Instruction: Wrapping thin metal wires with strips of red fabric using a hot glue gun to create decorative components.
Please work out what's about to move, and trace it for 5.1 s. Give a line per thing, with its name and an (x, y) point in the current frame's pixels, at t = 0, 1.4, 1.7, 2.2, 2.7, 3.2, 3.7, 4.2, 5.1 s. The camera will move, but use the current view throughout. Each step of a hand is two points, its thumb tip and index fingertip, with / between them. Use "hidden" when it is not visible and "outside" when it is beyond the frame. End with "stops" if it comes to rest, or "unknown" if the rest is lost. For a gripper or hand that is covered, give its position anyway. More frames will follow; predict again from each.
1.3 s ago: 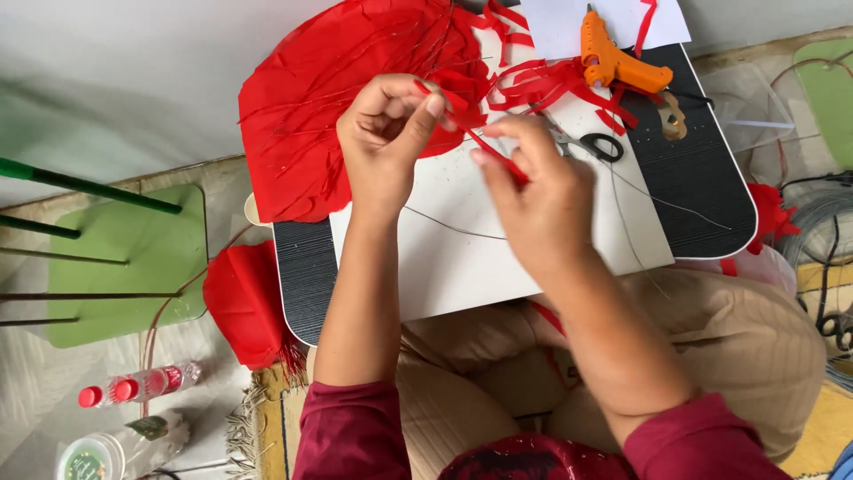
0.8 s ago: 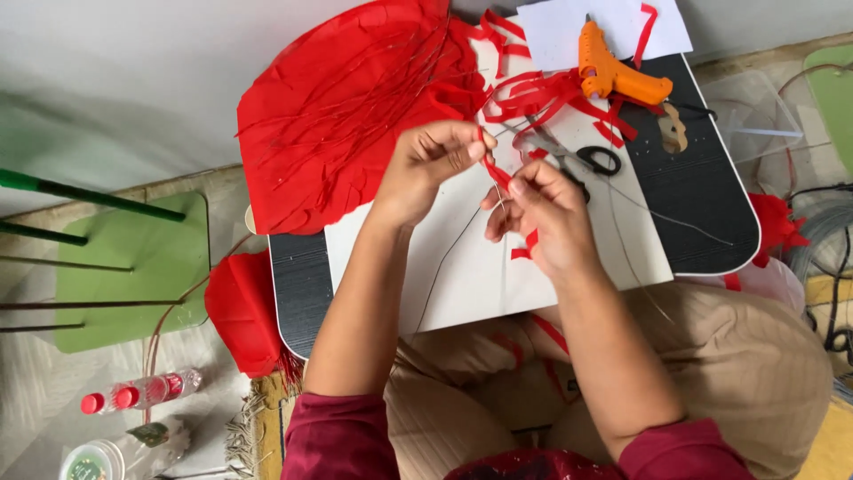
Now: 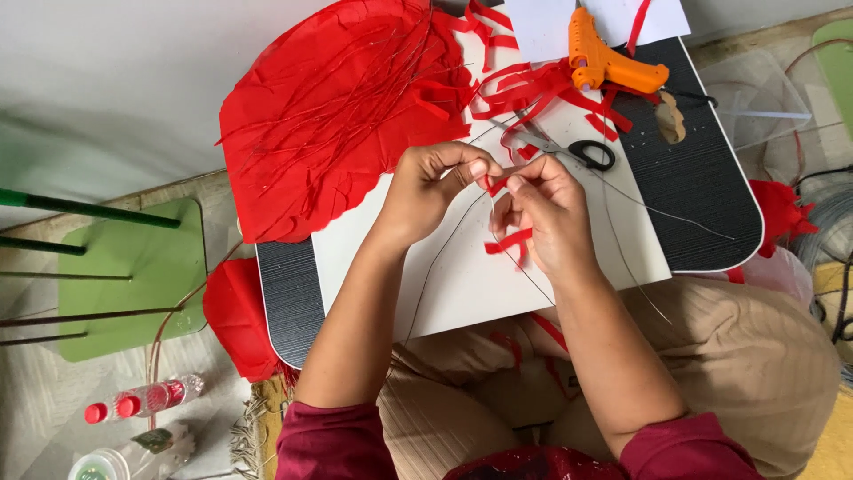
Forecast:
thin metal wire: (504, 240) (496, 245) (499, 254) (505, 231) (495, 227) (495, 251) (508, 252) (512, 257) (501, 263)
red fabric strip: (510, 233) (497, 249) (495, 270) (500, 246) (500, 262) (500, 273) (506, 257) (501, 270) (496, 267)
left hand: (489, 164)/(497, 175) (499, 165)/(490, 170) (492, 165)/(499, 164) (512, 185)/(503, 182) (502, 184)/(505, 181) (494, 166)/(495, 174) (517, 181)/(507, 178) (506, 177)/(511, 181) (502, 181)/(512, 173)
right hand: (512, 176)/(518, 178) (493, 197)/(494, 199) (501, 204)/(496, 206) (504, 196)/(505, 202) (500, 197)/(501, 203) (500, 209)/(488, 209) (506, 199)/(502, 200) (510, 205)/(495, 206) (504, 205)/(489, 209)

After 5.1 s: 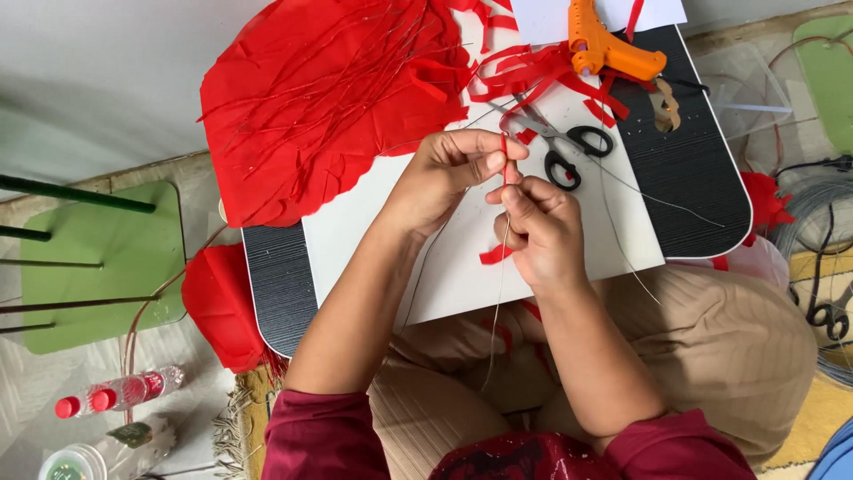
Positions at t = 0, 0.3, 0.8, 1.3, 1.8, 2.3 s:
thin metal wire: (505, 247) (516, 233) (507, 240) (508, 231) (517, 220) (482, 236)
left hand: (510, 161)/(520, 153) (521, 172)/(513, 172) (519, 166)/(528, 173) (514, 172)/(513, 174) (532, 186)/(520, 161) (497, 144)/(498, 156)
right hand: (508, 188)/(491, 192) (509, 185)/(498, 190) (518, 188)/(497, 196) (511, 185)/(496, 193) (519, 185)/(506, 198) (490, 201)/(481, 207)

